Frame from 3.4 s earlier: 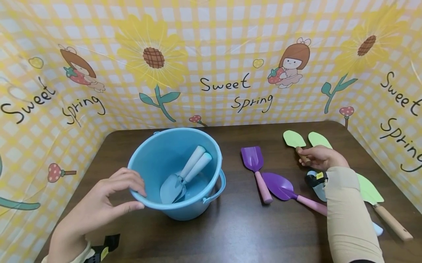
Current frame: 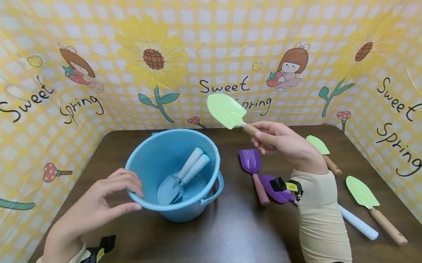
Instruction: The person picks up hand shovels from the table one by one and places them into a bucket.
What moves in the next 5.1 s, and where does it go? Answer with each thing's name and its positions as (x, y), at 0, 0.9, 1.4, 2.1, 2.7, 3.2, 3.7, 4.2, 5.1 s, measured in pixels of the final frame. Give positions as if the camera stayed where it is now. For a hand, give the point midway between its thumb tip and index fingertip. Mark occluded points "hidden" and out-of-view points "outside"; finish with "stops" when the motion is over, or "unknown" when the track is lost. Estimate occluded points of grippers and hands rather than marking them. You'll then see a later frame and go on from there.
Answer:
green shovel with wooden handle: (241, 123) (212, 133) (199, 135) (183, 147) (176, 156) (173, 163) (174, 167) (175, 169) (176, 173)
right hand: (243, 132) (218, 139) (205, 138) (191, 144) (183, 149) (177, 154) (176, 159) (177, 163) (176, 152)

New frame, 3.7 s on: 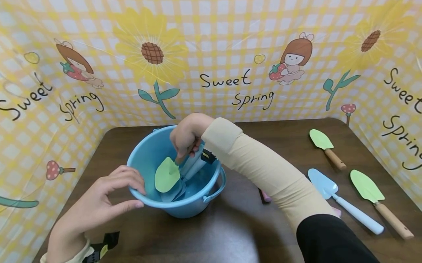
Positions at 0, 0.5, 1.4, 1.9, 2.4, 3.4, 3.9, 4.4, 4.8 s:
right hand: (177, 156) (178, 160) (177, 149) (180, 133) (213, 122) (284, 127) (308, 134) (319, 137) (324, 141)

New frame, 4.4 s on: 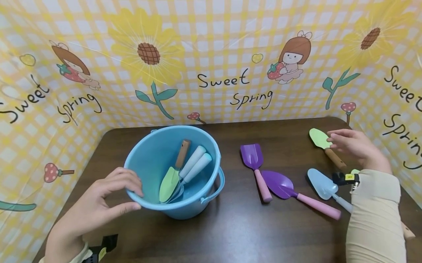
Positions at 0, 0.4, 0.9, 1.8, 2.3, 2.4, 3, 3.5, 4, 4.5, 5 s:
green shovel with wooden handle: (326, 148) (326, 148) (326, 148) (326, 148) (326, 148) (325, 147) (321, 140) (312, 129) (292, 121) (273, 121) (255, 129)
right hand: (318, 136) (324, 140) (327, 148) (319, 158) (315, 155) (315, 154) (310, 148) (303, 139) (287, 133) (271, 133) (258, 142)

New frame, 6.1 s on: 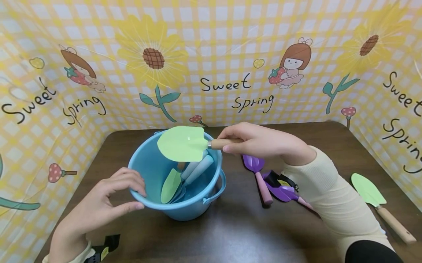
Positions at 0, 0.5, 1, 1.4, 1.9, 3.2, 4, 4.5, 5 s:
green shovel with wooden handle: (204, 144) (188, 148) (178, 152) (173, 160) (173, 167) (177, 171) (179, 172) stops
right hand: (211, 150) (199, 151) (187, 146) (177, 152) (175, 159) (175, 165) (176, 148) (194, 117) (235, 118)

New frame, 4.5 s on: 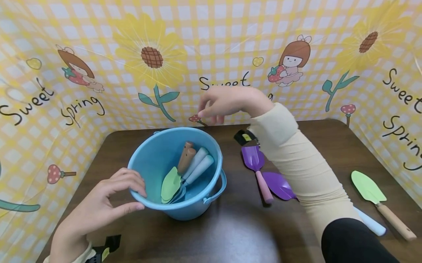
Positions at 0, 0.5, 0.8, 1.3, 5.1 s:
right hand: (193, 117) (235, 117) (260, 125) (313, 138) unknown

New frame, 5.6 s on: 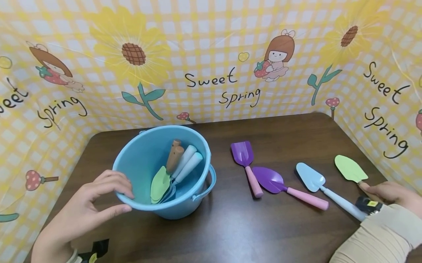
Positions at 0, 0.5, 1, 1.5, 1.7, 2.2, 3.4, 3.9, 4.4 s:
green shovel with pale wooden handle: hidden (357, 176) (348, 166) (336, 153) (336, 150) (331, 141) (296, 133) (278, 136) (263, 139)

